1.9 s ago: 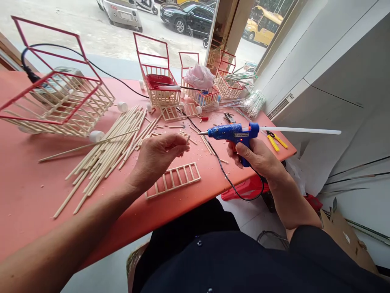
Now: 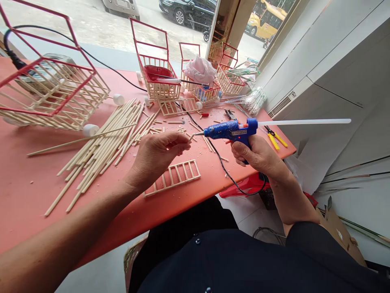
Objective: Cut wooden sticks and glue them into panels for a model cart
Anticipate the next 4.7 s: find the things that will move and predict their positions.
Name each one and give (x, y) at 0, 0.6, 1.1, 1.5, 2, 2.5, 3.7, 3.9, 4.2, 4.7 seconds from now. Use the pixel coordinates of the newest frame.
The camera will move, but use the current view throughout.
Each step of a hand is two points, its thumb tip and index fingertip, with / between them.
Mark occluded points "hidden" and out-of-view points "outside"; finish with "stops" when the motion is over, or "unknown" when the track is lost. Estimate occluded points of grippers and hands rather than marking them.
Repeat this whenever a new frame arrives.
blue hot glue gun: (234, 130) (234, 130) (236, 129) (237, 131) (237, 133) (236, 133) (238, 135) (248, 125) (256, 124) (250, 133)
left hand: (188, 147)/(190, 146) (186, 147)/(190, 146) (187, 146)/(189, 147) (187, 145)/(191, 148) (191, 145)/(192, 149) (190, 148)/(193, 150) (193, 149)/(194, 153) (193, 147)/(194, 149) (189, 137)/(191, 141) (193, 140)/(193, 142)
right hand: (229, 142)/(234, 150) (229, 143)/(229, 147) (231, 141)/(233, 145) (232, 145)/(236, 148) (231, 145)/(235, 149) (231, 144)/(235, 149) (234, 147)/(233, 148) (239, 135)/(240, 136) (251, 131)/(253, 127) (247, 138)/(250, 133)

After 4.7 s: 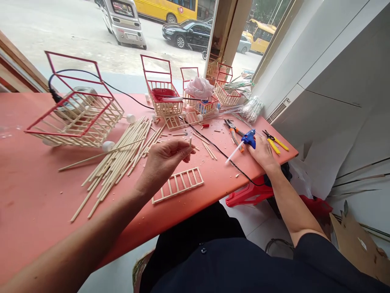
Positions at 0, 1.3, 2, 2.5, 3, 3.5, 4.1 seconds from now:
short wooden stick: (190, 145) (175, 161) (174, 146) (153, 163) (153, 166) stops
left hand: (194, 149)/(194, 151) (182, 163)/(175, 170) (154, 159)/(152, 161) (129, 162)/(136, 158) (132, 164)/(138, 162) stops
right hand: (247, 144)/(250, 139) (180, 164)/(178, 169) (167, 149)/(169, 150) (148, 166)/(154, 169) (147, 170)/(153, 171) stops

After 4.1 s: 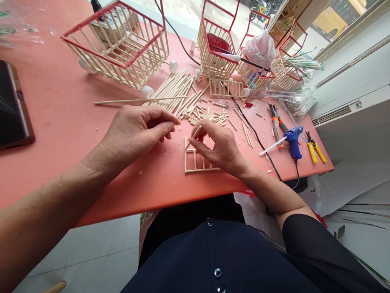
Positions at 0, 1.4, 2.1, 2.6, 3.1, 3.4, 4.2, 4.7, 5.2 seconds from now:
short wooden stick: (194, 138) (190, 138) (190, 138) (190, 138) (189, 139) (188, 137) stops
left hand: (173, 125)/(180, 126) (184, 139)/(190, 142) (182, 139)/(191, 143) (185, 136)/(189, 144) (187, 137)/(188, 145) (185, 137)/(188, 144) (185, 136)/(188, 129) (189, 137)/(185, 134) (188, 135)/(186, 134)
right hand: (188, 138)/(192, 142) (189, 136)/(187, 142) (188, 137)/(189, 144) (188, 137)/(188, 144) (188, 139)/(187, 145) (189, 138)/(186, 144) (186, 135)/(186, 148) (182, 135)/(184, 145) (181, 140)/(183, 144)

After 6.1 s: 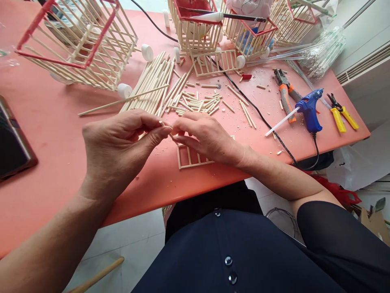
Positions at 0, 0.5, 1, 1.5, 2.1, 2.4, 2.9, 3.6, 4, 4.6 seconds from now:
right hand: (172, 131)/(172, 137) (181, 136)/(178, 143) (177, 136)/(175, 138) (174, 126)/(173, 137) (170, 126)/(170, 138) (170, 126)/(171, 137) (181, 125)/(177, 136) (202, 96)/(198, 103) (260, 69)/(249, 66) (191, 112)/(190, 122)

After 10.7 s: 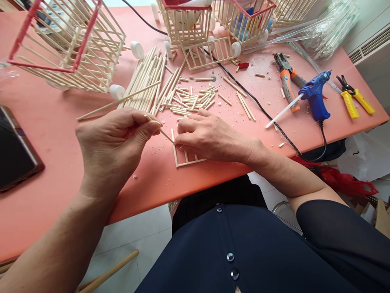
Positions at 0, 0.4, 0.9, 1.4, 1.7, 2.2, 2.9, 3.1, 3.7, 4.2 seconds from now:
left hand: (158, 125)/(158, 129) (158, 125)/(156, 129) (158, 122)/(165, 131) (160, 121)/(166, 132) (159, 121)/(166, 131) (159, 121)/(167, 131) (159, 122)/(165, 133) (159, 122)/(166, 132) (162, 124)/(165, 132) (168, 132)/(167, 135)
right hand: (182, 138)/(181, 144) (178, 135)/(175, 139) (180, 133)/(169, 135) (182, 133)/(168, 136) (181, 133)/(171, 137) (182, 133)/(170, 138) (179, 132)/(168, 136) (178, 133)/(173, 139) (180, 133)/(177, 139) (178, 135)/(180, 139)

